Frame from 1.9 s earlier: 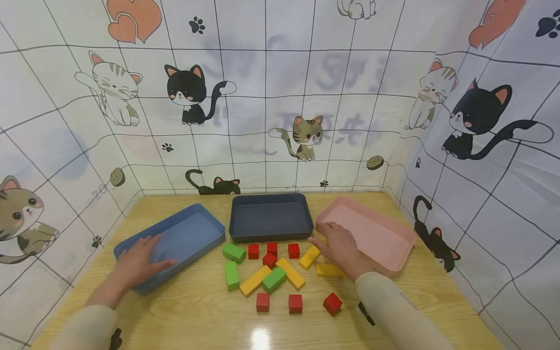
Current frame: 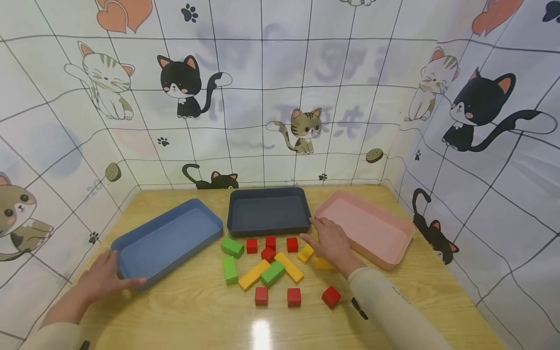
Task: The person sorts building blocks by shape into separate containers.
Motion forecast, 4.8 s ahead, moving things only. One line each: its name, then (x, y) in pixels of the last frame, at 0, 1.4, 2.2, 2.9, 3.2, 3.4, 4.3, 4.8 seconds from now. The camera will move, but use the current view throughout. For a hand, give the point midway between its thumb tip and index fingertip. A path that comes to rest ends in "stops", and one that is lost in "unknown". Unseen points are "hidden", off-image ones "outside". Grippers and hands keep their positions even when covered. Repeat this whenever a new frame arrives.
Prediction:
long yellow block: (326, 263) (326, 263) (326, 263) (326, 263) (326, 263) (329, 262) (329, 261) (332, 239)
right hand: (309, 228) (316, 229) (326, 250) (340, 261) (341, 263) (342, 265) (341, 263) (341, 244)

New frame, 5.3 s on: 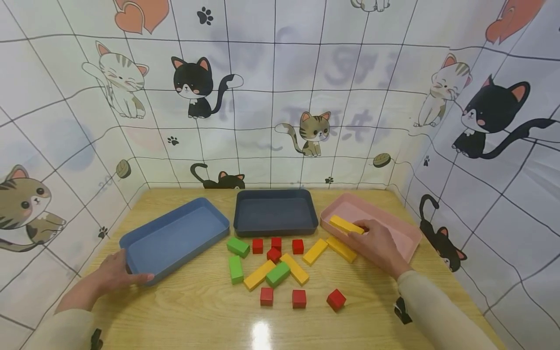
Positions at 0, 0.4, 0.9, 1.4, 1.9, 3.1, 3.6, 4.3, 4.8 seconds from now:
right hand: (354, 230) (361, 224) (357, 225) (351, 224) (351, 221) (341, 226) (327, 236) (313, 257) (306, 270)

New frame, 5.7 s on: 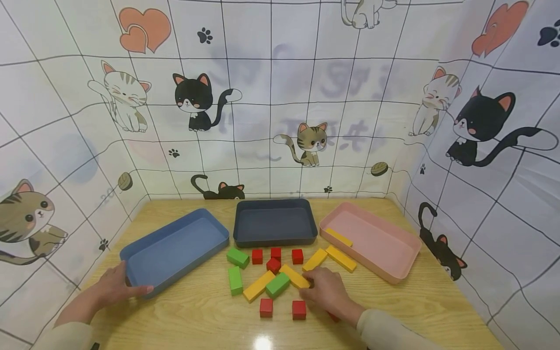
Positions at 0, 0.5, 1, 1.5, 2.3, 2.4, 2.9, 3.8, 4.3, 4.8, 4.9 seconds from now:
long yellow block: (295, 278) (297, 275) (303, 266) (312, 246) (349, 220) (352, 220) (355, 222) (350, 234) stops
right hand: (304, 288) (308, 283) (314, 271) (322, 252) (358, 226) (361, 225) (366, 226) (360, 226) (353, 225) (345, 227) (343, 227)

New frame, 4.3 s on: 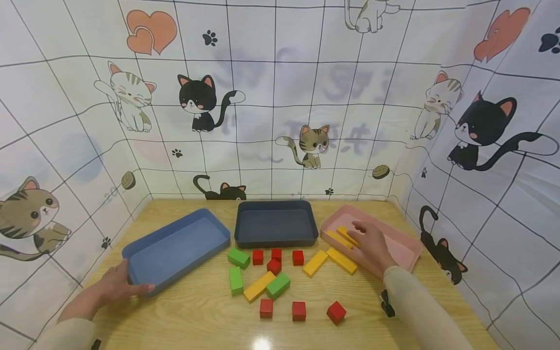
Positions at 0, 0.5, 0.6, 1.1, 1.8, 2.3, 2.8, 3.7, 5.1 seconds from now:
long yellow block: (315, 262) (315, 262) (315, 262) (315, 262) (315, 262) (312, 266) (308, 271) (309, 268) (374, 228)
right hand: (354, 227) (346, 229) (344, 229) (329, 241) (322, 255) (322, 259) (320, 269) (319, 269) (383, 232)

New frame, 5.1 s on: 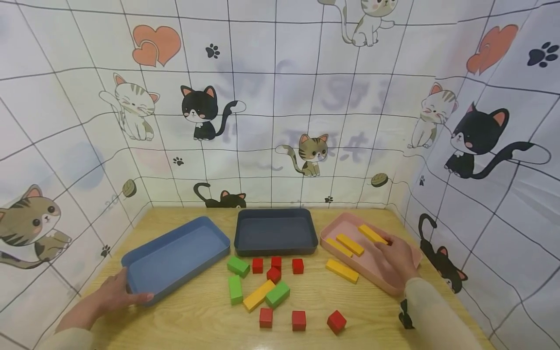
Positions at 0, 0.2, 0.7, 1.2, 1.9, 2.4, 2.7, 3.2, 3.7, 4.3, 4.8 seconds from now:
long yellow block: (374, 235) (372, 236) (368, 237) (363, 242) stops
right hand: (382, 239) (382, 241) (376, 239) (375, 236) (364, 234) (359, 235) (355, 235) (347, 239) (347, 243) (323, 251) (297, 260)

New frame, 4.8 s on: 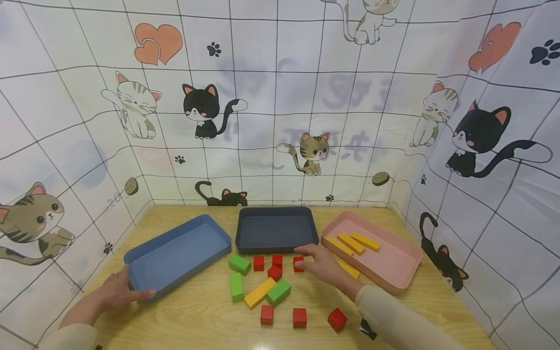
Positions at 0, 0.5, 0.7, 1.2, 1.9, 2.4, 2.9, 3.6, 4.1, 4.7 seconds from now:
long yellow block: (260, 293) (260, 293) (260, 293) (260, 293) (260, 293) (260, 293) (261, 293) (278, 261) (309, 234) (344, 222)
green rectangular block: (278, 292) (278, 292) (278, 292) (278, 292) (278, 292) (280, 297) (284, 301) stops
right hand: (298, 258) (283, 264) (280, 268) (272, 273) (270, 278) (271, 284) (274, 290) (291, 262) (320, 239) (354, 227)

